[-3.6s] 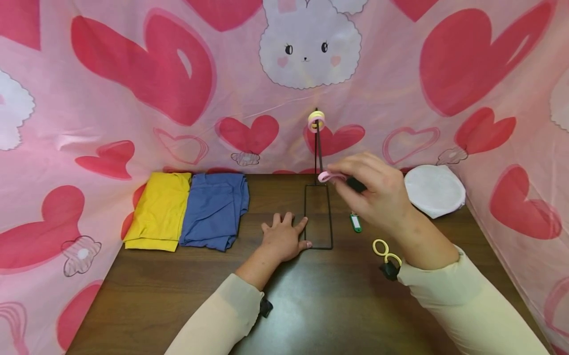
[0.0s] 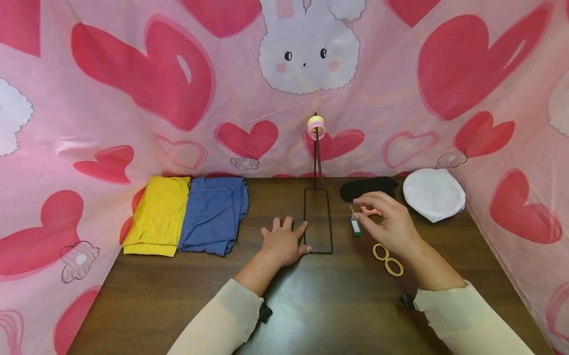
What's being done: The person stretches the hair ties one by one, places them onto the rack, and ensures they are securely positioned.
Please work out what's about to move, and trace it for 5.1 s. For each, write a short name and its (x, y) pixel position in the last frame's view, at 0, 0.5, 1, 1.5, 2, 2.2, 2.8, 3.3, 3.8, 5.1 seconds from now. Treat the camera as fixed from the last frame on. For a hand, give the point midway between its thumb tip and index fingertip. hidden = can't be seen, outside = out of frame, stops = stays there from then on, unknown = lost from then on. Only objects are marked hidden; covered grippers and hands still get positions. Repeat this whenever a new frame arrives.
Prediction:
yellow hair tie: (380, 251) (380, 251) (380, 251) (381, 251) (380, 251) (381, 250) (377, 246) (362, 237) (350, 226) (335, 195)
right hand: (357, 211) (366, 231) (373, 244) (379, 251) (380, 251) (379, 251) (376, 245) (362, 236) (351, 226) (338, 191)

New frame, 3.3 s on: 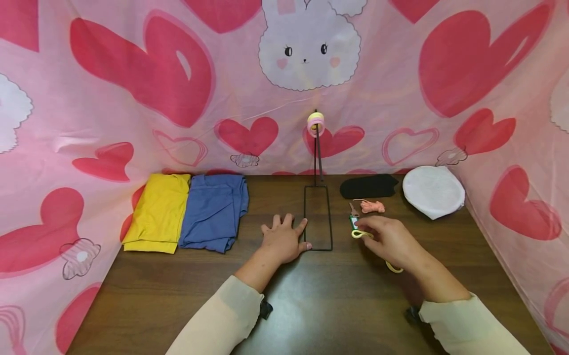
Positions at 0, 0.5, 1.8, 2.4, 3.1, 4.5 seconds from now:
yellow hair tie: (362, 234) (350, 223) (337, 190) (331, 180) (330, 168) (316, 133)
right hand: (362, 233) (351, 223) (339, 188) (332, 176) (329, 166) (326, 139)

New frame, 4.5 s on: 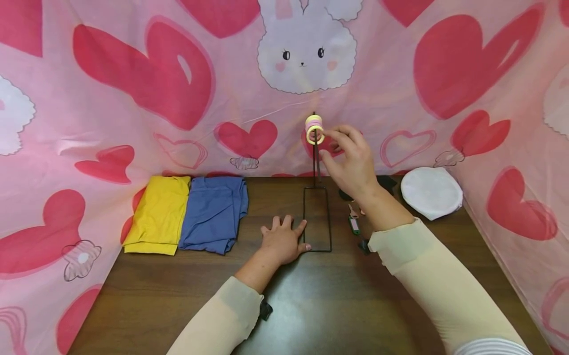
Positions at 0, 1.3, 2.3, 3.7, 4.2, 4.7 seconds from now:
yellow hair tie: (392, 264) (392, 264) (392, 264) (390, 262) (371, 246) (356, 227)
right hand: (323, 140) (373, 209) (387, 265) (387, 259) (369, 243) (353, 223)

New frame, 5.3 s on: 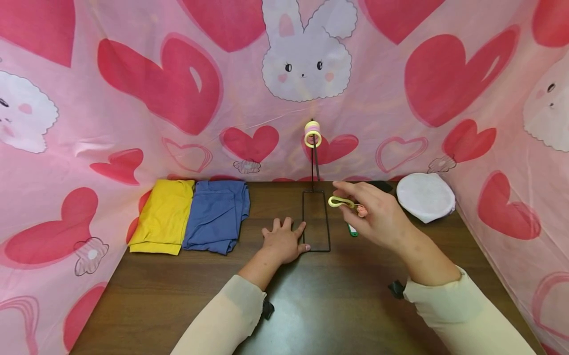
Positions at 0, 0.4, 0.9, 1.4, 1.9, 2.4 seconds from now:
yellow hair tie: (340, 202) (335, 191) (328, 182) (326, 173) (323, 156) (316, 145)
right hand: (339, 198) (333, 188) (326, 180) (323, 172) (320, 157) (318, 146)

